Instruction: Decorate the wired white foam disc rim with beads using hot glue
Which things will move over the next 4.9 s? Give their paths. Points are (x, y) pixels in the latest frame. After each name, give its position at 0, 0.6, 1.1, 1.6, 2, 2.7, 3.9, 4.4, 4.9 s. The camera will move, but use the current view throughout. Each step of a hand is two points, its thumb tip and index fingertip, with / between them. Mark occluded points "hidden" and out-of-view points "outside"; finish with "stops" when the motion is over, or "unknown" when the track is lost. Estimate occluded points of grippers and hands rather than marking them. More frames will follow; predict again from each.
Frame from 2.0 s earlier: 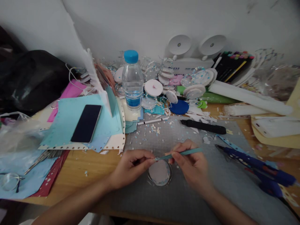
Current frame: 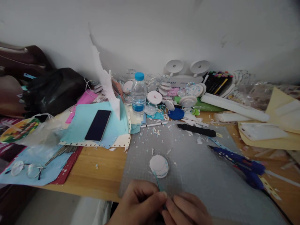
teal tweezers: (160, 187) (153, 196) (136, 192) (146, 157) (145, 159) (146, 160) (146, 159) (145, 159) (150, 169)
blue hot glue gun: (241, 162) (241, 162) (241, 162) (261, 150) (188, 141) (185, 143) (201, 142) (213, 148) (228, 156)
left hand: (168, 191)/(156, 216) (157, 186)/(153, 211) (146, 172)/(134, 190) (154, 148)/(145, 156) (153, 152)/(142, 157) (153, 155)/(140, 157) (153, 155)/(140, 155) (154, 152)/(141, 157) (154, 151)/(153, 163)

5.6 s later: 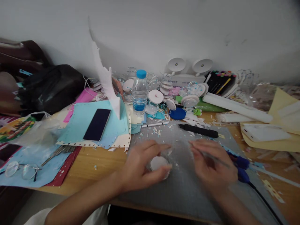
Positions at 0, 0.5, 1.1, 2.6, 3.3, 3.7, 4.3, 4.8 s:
white foam disc with wire loops: (159, 166) (161, 163) (160, 159) (161, 160) (162, 161) (162, 162) stops
teal tweezers: (209, 156) (197, 137) (195, 141) (192, 148) (190, 144) (188, 144) (186, 144) (185, 143)
left hand: (172, 172)/(171, 153) (160, 175)/(162, 147) (156, 169)/(157, 143) (158, 168)/(160, 148) (156, 169)/(158, 151) (156, 170)/(158, 154) (156, 173)/(158, 153) (155, 177)/(158, 150)
right hand: (191, 149)/(190, 148) (191, 135)/(190, 136) (190, 142)/(190, 141) (183, 149)/(182, 145) (186, 144)/(185, 142) (185, 145)/(184, 144) (184, 142)/(183, 144) (182, 141)/(182, 143)

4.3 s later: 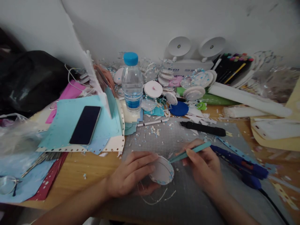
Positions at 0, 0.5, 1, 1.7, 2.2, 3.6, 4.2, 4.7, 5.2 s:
white foam disc with wire loops: (162, 170) (160, 171) (158, 169) (149, 152) (146, 149) (158, 176) stops
teal tweezers: (190, 152) (189, 150) (184, 149) (180, 149) (189, 138) (181, 141) (181, 148) (174, 149) (173, 150)
left hand: (154, 185)/(156, 167) (153, 190)/(156, 164) (152, 191)/(149, 154) (138, 148)/(148, 146) (133, 157)/(140, 140) (155, 204)/(160, 155) (148, 144)/(152, 147) (150, 149)/(153, 147) (150, 151)/(154, 151)
right hand: (188, 150)/(187, 152) (185, 148)/(186, 150) (183, 145)/(183, 148) (184, 141)/(186, 152) (183, 136)/(184, 135) (175, 140)/(177, 141) (175, 147)/(179, 148) (171, 149)/(175, 150) (171, 151)/(175, 150)

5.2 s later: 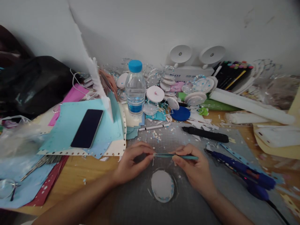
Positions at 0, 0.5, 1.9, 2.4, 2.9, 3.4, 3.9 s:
teal tweezers: (176, 156) (177, 156) (138, 164) (139, 168) (142, 171) (144, 174) (145, 174)
blue hot glue gun: (245, 171) (245, 171) (245, 171) (245, 171) (223, 161) (200, 151) (193, 152)
left hand: (152, 157)/(156, 156) (153, 156)/(155, 156) (143, 151)/(142, 163) (148, 156)/(144, 168) (150, 161)/(145, 172) (152, 166)/(139, 171) (153, 168)/(139, 171)
right hand: (174, 157)/(178, 156) (175, 155)/(180, 157) (171, 194)/(153, 184) unknown

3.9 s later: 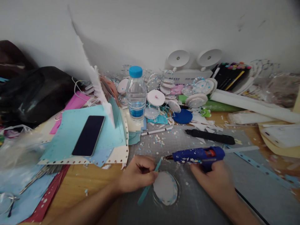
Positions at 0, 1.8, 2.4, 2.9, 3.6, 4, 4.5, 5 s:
white foam disc with wire loops: (165, 187) (165, 187) (165, 187) (166, 186) (171, 178) (170, 176) stops
teal tweezers: (150, 182) (147, 172) (157, 178) (195, 146) (195, 150) (187, 152) (202, 154) (203, 156)
blue hot glue gun: (199, 156) (250, 169) stops
left hand: (158, 175)/(144, 179) (151, 159)/(153, 170) (151, 155)/(143, 173) (169, 213)/(165, 171) (162, 189)/(169, 162) (162, 188)/(169, 163) (165, 188)/(172, 164) (165, 189)/(172, 165)
right hand: (192, 160)/(199, 171) (222, 208)/(210, 184) (159, 173)/(150, 173) (190, 148)/(188, 147) (195, 149)/(194, 149) (190, 148)/(189, 149) (195, 157)/(197, 155) (196, 158)/(197, 157)

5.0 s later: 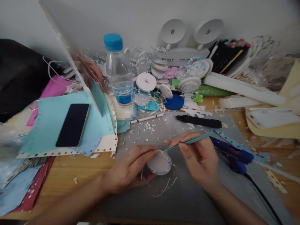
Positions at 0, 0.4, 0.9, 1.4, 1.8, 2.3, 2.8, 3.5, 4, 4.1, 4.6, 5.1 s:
white foam disc with wire loops: (159, 162) (159, 163) (160, 164) (161, 166) (160, 166) (160, 166) (160, 173) (160, 187) (158, 178) (158, 178) (160, 173) (161, 174)
teal tweezers: (188, 142) (191, 145) (185, 139) (177, 140) (182, 140) (183, 141) (187, 133) (174, 140) (171, 140) (173, 140) (182, 135) (179, 142)
left hand: (152, 173)/(158, 152) (151, 174)/(158, 152) (151, 175)/(158, 154) (151, 176)/(158, 156) (152, 175)/(157, 156) (153, 178)/(158, 156) (153, 192)/(156, 160) (155, 211)/(156, 169) (153, 203)/(154, 162) (152, 202)/(154, 162) (156, 187)/(165, 160) (141, 146)/(146, 145)
right hand: (181, 145)/(183, 143) (181, 148)/(182, 146) (182, 142)/(182, 139) (179, 139)/(177, 138) (178, 143)/(177, 140) (177, 143)/(176, 142) (179, 133)/(181, 131) (165, 138)/(163, 139) (164, 138)/(162, 139) (165, 138)/(164, 138) (176, 136)/(183, 136) (172, 143)/(177, 143)

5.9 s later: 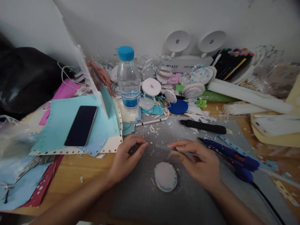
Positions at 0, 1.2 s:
teal tweezers: (178, 151) (179, 157)
left hand: (145, 144)/(147, 145) (151, 154)/(155, 152)

